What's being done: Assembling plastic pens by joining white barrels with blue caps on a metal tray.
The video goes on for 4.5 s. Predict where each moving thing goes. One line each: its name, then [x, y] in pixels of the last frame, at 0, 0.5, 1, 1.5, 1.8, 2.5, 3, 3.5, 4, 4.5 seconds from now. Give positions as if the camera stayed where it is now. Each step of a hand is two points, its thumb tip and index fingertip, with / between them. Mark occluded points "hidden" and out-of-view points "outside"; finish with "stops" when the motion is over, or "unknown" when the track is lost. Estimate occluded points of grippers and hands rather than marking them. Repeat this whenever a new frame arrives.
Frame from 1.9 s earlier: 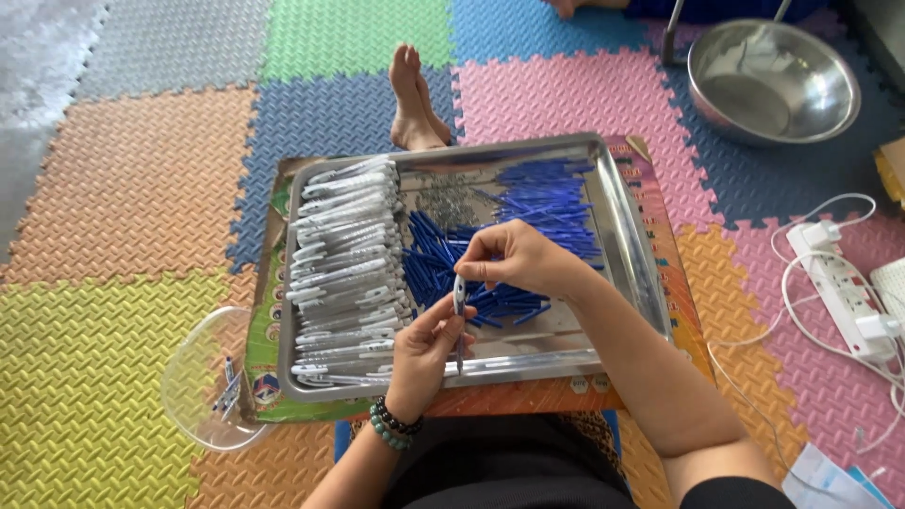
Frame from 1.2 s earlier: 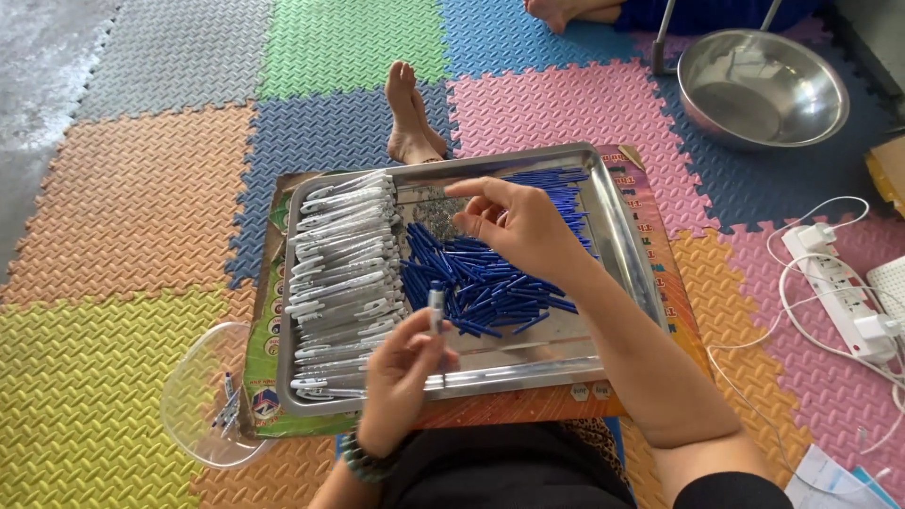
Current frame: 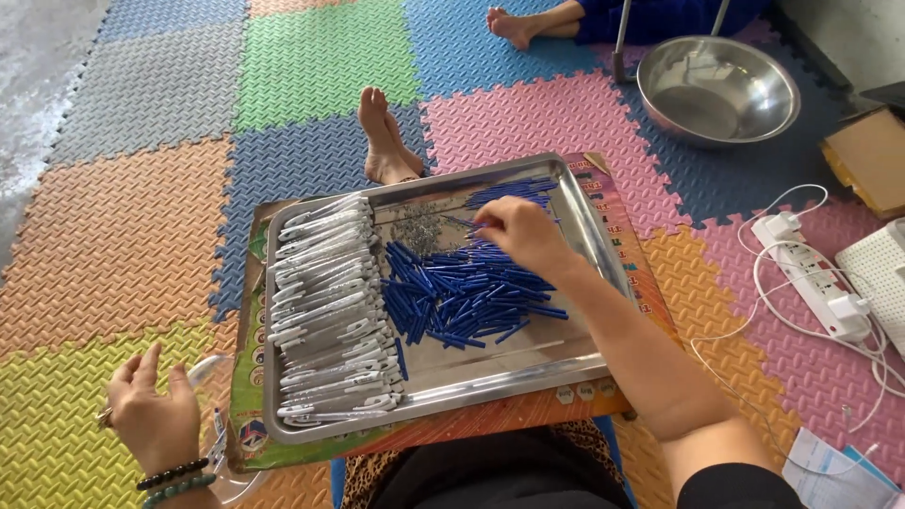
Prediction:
white pen barrel: hidden hidden hidden [441, 330] [463, 328] [468, 330] [459, 326] [458, 328] [463, 330] [465, 332]
thin blue ink refill: hidden hidden hidden hidden hidden hidden hidden [491, 205] [477, 247] [474, 268]
left hand: [176, 370]/[154, 347] [349, 364]/[347, 351] [353, 362]/[351, 337] [440, 324]/[440, 300] [471, 335]/[464, 301] [477, 339]/[471, 304] [465, 332]/[454, 297] [467, 342]/[453, 301] [468, 343]/[459, 306] [472, 344]/[463, 308]
right hand: [480, 236]/[476, 221] [522, 238]/[521, 228] [499, 267]/[497, 264] [499, 260]/[503, 256] [477, 282]/[481, 277] [474, 298]/[475, 295] [512, 222]/[512, 216] [528, 194]/[532, 185] [489, 211]/[502, 199] [472, 236]/[479, 221]

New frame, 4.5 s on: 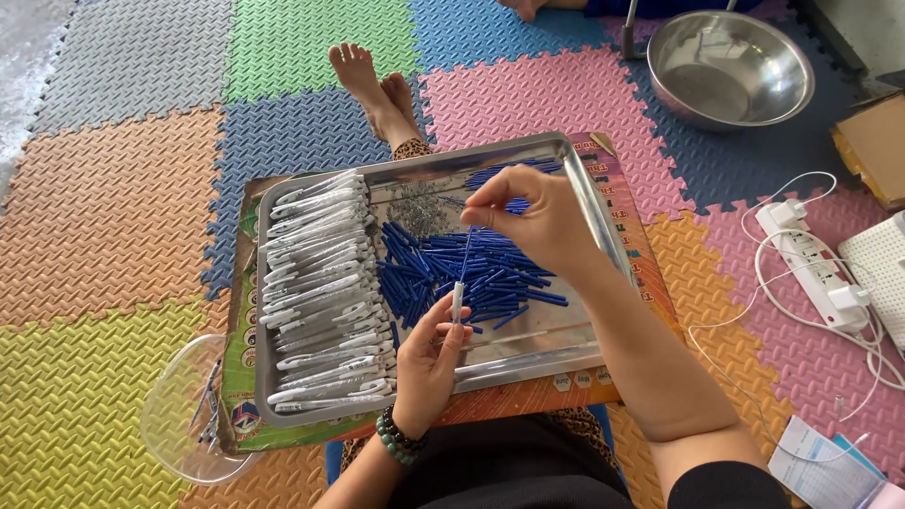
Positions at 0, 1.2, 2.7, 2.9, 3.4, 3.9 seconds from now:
blue pen cap: hidden [510, 274] [468, 272] [467, 271] [452, 268] [450, 269]
right hand: [465, 221]/[472, 206] [507, 277]/[508, 271] [474, 265]/[467, 254] [476, 261]/[465, 254] [454, 260]/[447, 248] [450, 257]/[439, 249]

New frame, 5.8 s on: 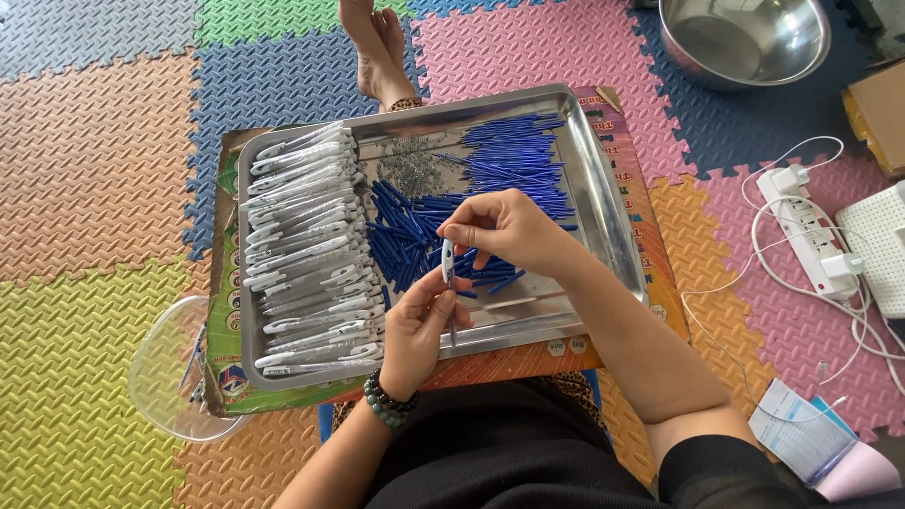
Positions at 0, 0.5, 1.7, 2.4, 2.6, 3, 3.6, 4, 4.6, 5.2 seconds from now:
white pen barrel: [450, 288] [453, 290] [140, 309] hidden hidden hidden hidden hidden hidden hidden
blue pen cap: [448, 238] [452, 241] [126, 262] hidden hidden hidden hidden hidden hidden hidden
white pen barrel: hidden hidden hidden hidden [294, 284] [295, 281] [386, 295] [432, 304] [436, 310] [434, 281]
left hand: [445, 293]/[447, 262] [450, 295]/[450, 264] [154, 322]/[131, 297] [280, 296]/[279, 282] [280, 299]/[274, 287] [278, 298]/[275, 290] [370, 270]/[354, 235] [429, 300]/[396, 245] [443, 316]/[422, 266] [439, 296]/[438, 274]
right hand: [449, 234]/[446, 237] [453, 238]/[455, 240] [451, 183]/[453, 181] [453, 188]/[439, 172] [461, 200]/[444, 180] [465, 196]/[455, 173] [449, 210]/[447, 195] [433, 286]/[432, 270] [438, 296]/[434, 289] [523, 173]/[525, 170]

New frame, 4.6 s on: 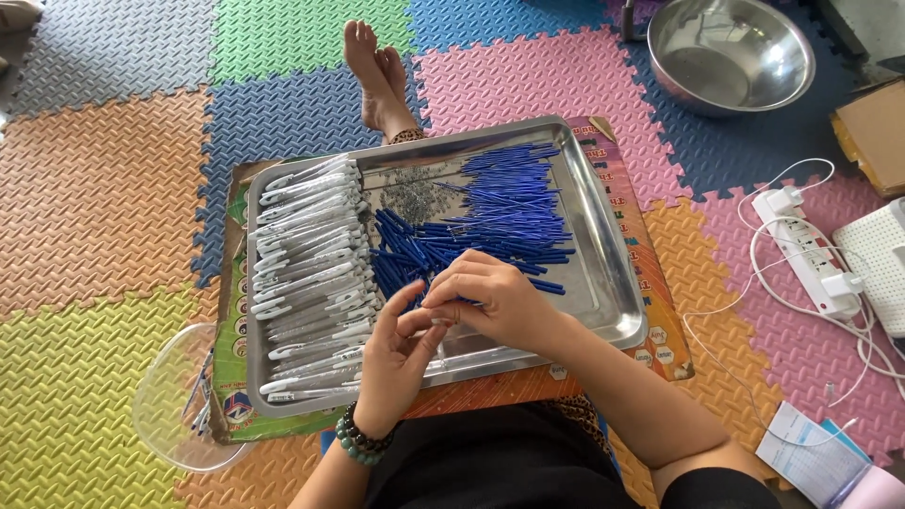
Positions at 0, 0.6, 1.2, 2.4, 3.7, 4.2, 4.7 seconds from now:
white pen barrel: [436, 328] [433, 300] [432, 309] stops
thin blue ink refill: hidden hidden [462, 191] [444, 255] hidden hidden hidden
left hand: [442, 335]/[421, 285] [438, 315]/[437, 293] stops
right hand: [436, 314]/[432, 308] [518, 194]/[520, 191] [491, 205]/[492, 189] [437, 266]/[432, 204] [528, 187]/[529, 186] [453, 254]/[456, 247] [450, 252]/[450, 249]

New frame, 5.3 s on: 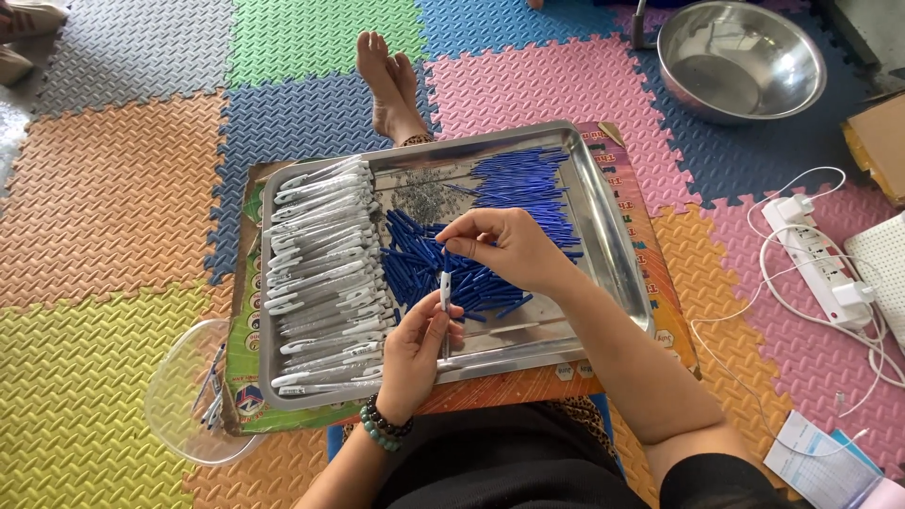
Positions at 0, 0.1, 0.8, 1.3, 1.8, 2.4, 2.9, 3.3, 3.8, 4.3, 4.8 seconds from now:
white pen barrel: [445, 311] [445, 312] [443, 312] [444, 315] [442, 315] [180, 367] hidden hidden hidden hidden hidden
blue pen cap: [445, 260] [445, 260] [443, 267] [444, 267] [441, 264] [186, 336] hidden hidden hidden hidden hidden
white pen barrel: hidden hidden hidden hidden hidden hidden hidden [320, 277] [430, 300] [456, 317] [461, 321]
left hand: [441, 318]/[446, 288] [440, 317]/[445, 288] [438, 317]/[443, 290] [439, 317]/[443, 290] [435, 318]/[439, 290] [176, 380]/[175, 365] [267, 299]/[264, 285] [309, 291]/[310, 278] [413, 308]/[415, 292] [471, 323]/[457, 301] [471, 332]/[461, 305]
right hand: [450, 244]/[440, 238] [450, 244]/[441, 240] [446, 262]/[445, 267] [446, 262]/[444, 267] [452, 253]/[440, 250] [504, 371]/[503, 365] [466, 224]/[478, 222] [459, 233]/[467, 231] [476, 242]/[467, 235] [469, 285]/[473, 272] [462, 304]/[460, 297]

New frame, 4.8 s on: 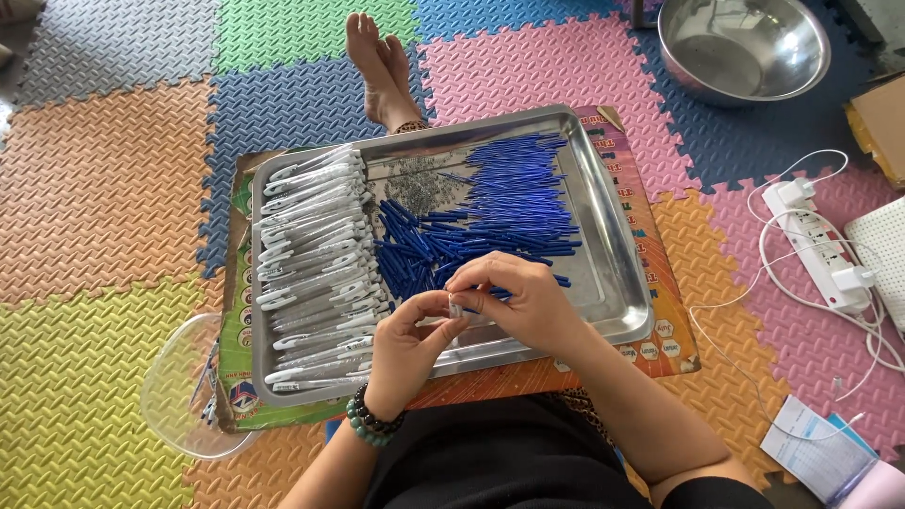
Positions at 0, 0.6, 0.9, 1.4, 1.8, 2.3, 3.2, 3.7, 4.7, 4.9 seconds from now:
blue pen cap: hidden hidden hidden hidden hidden hidden [472, 264] [465, 270] [449, 265] [448, 268]
left hand: [466, 325]/[455, 298] [454, 317]/[447, 283] [448, 311]/[444, 279] [455, 318]/[454, 287] [463, 322]/[463, 291] [455, 324]/[453, 289] [450, 319]/[446, 285] [460, 324]/[457, 289] [449, 320]/[445, 286] [450, 319]/[445, 286]
right hand: [455, 298]/[452, 291] [550, 227]/[550, 223] [549, 222]/[548, 222] [558, 195]/[553, 193] [525, 204]/[521, 201] [484, 247]/[475, 232] [492, 262]/[485, 260] [465, 256]/[465, 245] [451, 263]/[450, 267] [450, 265]/[453, 271]

